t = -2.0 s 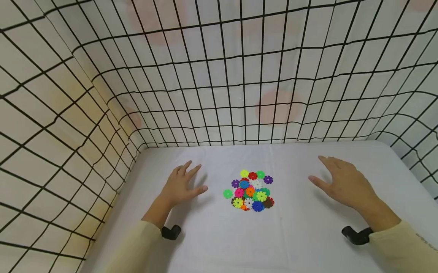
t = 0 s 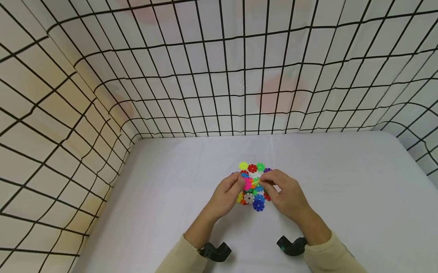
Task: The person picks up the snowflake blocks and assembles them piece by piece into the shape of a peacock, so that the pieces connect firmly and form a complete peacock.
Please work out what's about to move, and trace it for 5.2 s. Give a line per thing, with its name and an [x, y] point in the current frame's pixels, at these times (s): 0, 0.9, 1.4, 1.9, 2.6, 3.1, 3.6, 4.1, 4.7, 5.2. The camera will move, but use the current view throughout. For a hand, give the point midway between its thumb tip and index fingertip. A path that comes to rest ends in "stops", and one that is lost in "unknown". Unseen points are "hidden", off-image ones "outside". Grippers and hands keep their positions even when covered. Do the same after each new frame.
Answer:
yellow snowflake block: [256, 183] [256, 182] [254, 183] [255, 183] [254, 177] [254, 177] [253, 177] [250, 170] stops
brown snowflake block: hidden hidden hidden hidden [269, 188] [261, 180] [258, 181] [256, 173] stops
red snowflake block: [267, 196] [267, 196] [267, 196] [267, 196] [267, 196] [267, 196] [267, 196] [266, 196] [261, 178] [260, 180]
right hand: [263, 184] [261, 182] [261, 183] [260, 182] [270, 191] [264, 183] [262, 183] [269, 197] [264, 181] [262, 182]

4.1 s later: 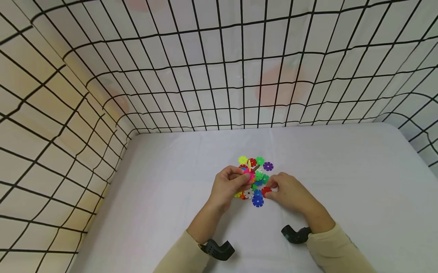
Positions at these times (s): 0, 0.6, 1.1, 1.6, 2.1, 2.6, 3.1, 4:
yellow snowflake block: [249, 165] [249, 167] [248, 167] [242, 164] [239, 165] [238, 167] [240, 170] [234, 169]
brown snowflake block: [256, 168] [256, 168] [255, 169] [248, 163] [247, 164] [245, 164] [242, 164] [237, 163]
red snowflake block: [266, 191] [260, 173] [259, 175] [253, 166] [251, 166] [251, 167] [250, 169] [244, 162]
light green snowflake block: [259, 176] hidden hidden [258, 176] [259, 170] [256, 174] [255, 176] [250, 165]
right hand: [269, 192] [264, 176] [261, 177] [259, 177] [264, 173] [261, 176] [260, 176] [261, 181]

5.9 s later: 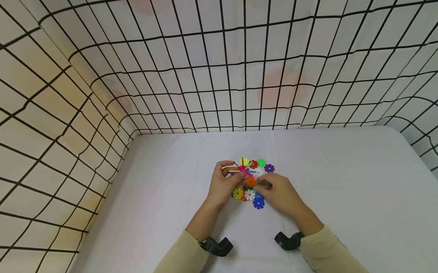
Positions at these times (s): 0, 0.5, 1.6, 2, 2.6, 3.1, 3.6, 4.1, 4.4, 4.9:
pink snowflake block: [243, 171] [242, 171] [249, 179] [249, 177] [248, 176] [247, 174] [249, 177] [243, 172] [237, 169] [238, 169]
yellow snowflake block: [233, 171] [233, 171] [244, 174] [244, 170] [244, 170] [243, 168] [245, 171] [237, 166] [230, 164] [230, 165]
brown snowflake block: [236, 165] hidden hidden [251, 170] hidden hidden [251, 170] [244, 163] [237, 161] [235, 161]
red snowflake block: [243, 162] [243, 164] [256, 178] [257, 174] [256, 173] [256, 171] [257, 176] [250, 169] [244, 165] [243, 163]
light green snowflake block: [249, 165] [250, 168] [256, 185] [257, 182] [257, 181] [256, 180] [257, 183] [252, 176] [246, 172] [247, 169]
light blue snowflake block: [250, 171] [249, 175] [252, 187] [253, 184] [252, 183] [250, 182] [252, 185] [247, 180] [243, 177] [245, 175]
white snowflake block: [249, 195] [251, 194] [262, 172] [265, 170] [265, 170] [266, 168] [263, 171] [257, 165] [249, 161] [247, 157]
dark blue snowflake block: [259, 203] [259, 203] [259, 203] [259, 203] [259, 203] [259, 203] [259, 203] [259, 203] [259, 203] [261, 194]
left hand: [243, 168] [244, 167] [251, 174] [251, 171] [251, 170] [251, 170] [252, 172] [245, 169] [238, 166] [239, 167]
right hand: [257, 186] [256, 191] [268, 169] [269, 166] [270, 166] [271, 164] [267, 168] [267, 163] [255, 188] [257, 195]

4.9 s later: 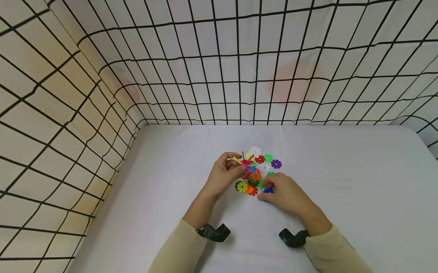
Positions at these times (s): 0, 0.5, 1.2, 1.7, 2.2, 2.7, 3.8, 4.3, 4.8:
pink snowflake block: [246, 164] [247, 164] [253, 168] [253, 168] [254, 170] [245, 163] [246, 163] [249, 163] [250, 163]
yellow snowflake block: [237, 160] [238, 163] [244, 165] [246, 165] [247, 166] [237, 163] [236, 163] [240, 163] [241, 164]
brown snowflake block: [243, 155] [243, 157] [250, 160] [252, 160] [246, 159] [241, 158] [239, 156] [243, 157] [244, 158]
red snowflake block: [251, 158] [250, 157] [258, 162] [260, 165] [260, 165] [248, 157] [245, 156] [250, 157] [252, 156]
light green snowflake block: [255, 165] [255, 163] [262, 170] [262, 172] [264, 172] [253, 161] [253, 160] [257, 162] [258, 162]
light blue snowflake block: [253, 170] [255, 170] [259, 176] [259, 177] [262, 177] [254, 168] [255, 165] [259, 168] [259, 169]
white snowflake block: [255, 152] [253, 151] [262, 158] [267, 160] [266, 159] [250, 150] [246, 148] [253, 150] [255, 150]
dark blue snowflake block: [268, 190] [274, 189] [275, 168] [272, 170] [272, 170] [261, 158] [260, 155] [265, 157] [266, 158]
orange snowflake block: [256, 175] [256, 175] hidden hidden hidden [256, 177] [269, 167] stops
left hand: [246, 162] [249, 162] [254, 167] [256, 167] [258, 168] [248, 160] [248, 158] [251, 158] [252, 159]
right hand: [263, 191] [271, 191] [279, 165] [276, 168] [276, 165] [257, 180] [272, 166] [271, 167] [270, 169]

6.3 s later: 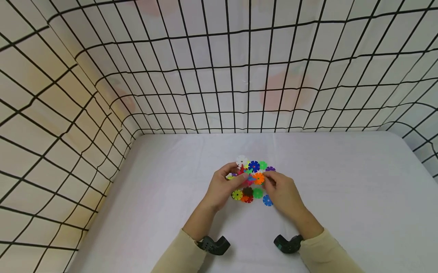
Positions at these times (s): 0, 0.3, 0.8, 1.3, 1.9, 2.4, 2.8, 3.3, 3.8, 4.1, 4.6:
pink snowflake block: hidden [247, 179] [243, 185] [243, 186] [240, 184] [224, 171] [228, 171] [234, 177] [241, 184] stops
yellow snowflake block: [231, 177] [237, 177] [247, 179] [248, 181] [245, 178] [229, 166] [234, 165] [247, 178] [250, 182] stops
red snowflake block: [242, 170] [251, 174] hidden hidden hidden [237, 178] [237, 177] [246, 190] [248, 195] hidden hidden
light green snowflake block: [248, 171] hidden hidden hidden hidden [232, 184] [231, 184] [239, 196] hidden hidden hidden
light blue snowflake block: [250, 178] [254, 188] hidden hidden hidden hidden hidden hidden hidden hidden hidden
white snowflake block: [242, 162] [255, 169] hidden hidden hidden [245, 179] [244, 182] [252, 200] [253, 201] [251, 197] [251, 197]
dark blue snowflake block: [254, 166] [263, 179] [256, 201] [254, 200] [251, 197] [237, 190] [234, 191] [239, 205] [241, 204] stops
orange snowflake block: [259, 178] [262, 192] [243, 204] [241, 202] [238, 200] [225, 193] [224, 190] [229, 198] [232, 201] hidden hidden
teal green snowflake block: [266, 173] [271, 167] [263, 176] [259, 178] [257, 177] [242, 166] [246, 170] [258, 187] stops
brown snowflake block: [248, 193] [248, 193] [248, 193] [248, 193] [248, 193] [248, 193] [252, 189] [262, 171] [259, 176] stops
left hand: [248, 170] [251, 176] [260, 187] [259, 189] [258, 184] [238, 169] [240, 168] [250, 182] [254, 187] stops
right hand: [264, 179] [275, 165] [266, 172] [263, 175] [261, 175] [256, 185] [253, 189] [266, 170] [262, 175] stops

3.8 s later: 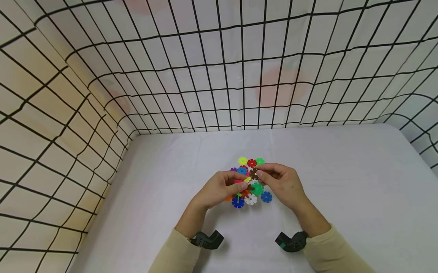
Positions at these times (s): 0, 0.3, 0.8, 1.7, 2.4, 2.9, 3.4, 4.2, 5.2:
pink snowflake block: [238, 182] [237, 182] [238, 182] hidden [226, 171] [227, 170] [228, 171] [229, 173] [232, 173]
yellow snowflake block: [247, 180] [247, 179] [247, 180] [226, 161] [229, 162] [230, 162] [229, 163] [231, 163] [233, 164]
brown snowflake block: [249, 188] hidden hidden hidden [235, 165] hidden hidden [236, 166] [238, 166]
red snowflake block: [245, 193] hidden hidden [234, 173] hidden hidden hidden hidden hidden
light green snowflake block: hidden hidden hidden [232, 179] hidden hidden hidden hidden [242, 182]
white snowflake block: [250, 199] [248, 195] [248, 195] [243, 172] [245, 171] [246, 171] [246, 174] [248, 173] [251, 173]
dark blue snowflake block: [238, 202] [236, 199] [236, 199] [238, 184] [241, 183] [241, 183] [240, 185] [242, 185] [246, 185]
orange snowflake block: [229, 199] hidden hidden [226, 188] [229, 189] [230, 190] [231, 190] [233, 191] [235, 192]
teal green snowflake block: [257, 189] [256, 186] [257, 186] [238, 160] [240, 159] [241, 159] [241, 161] [242, 161] [245, 161]
brown snowflake block: [255, 174] [253, 174] [253, 174] [227, 154] [229, 155] [230, 154] [230, 155] stops
light green snowflake block: hidden hidden hidden [255, 191] [256, 172] [254, 172] [255, 175] [255, 173] [258, 173]
left hand: [251, 184] [251, 183] [252, 183] [233, 162] [242, 166] [242, 167] [242, 167] [245, 168] [246, 168]
right hand: [259, 172] [259, 172] [258, 173] [257, 188] [262, 172] [261, 174] [259, 176] [261, 174] [268, 176]

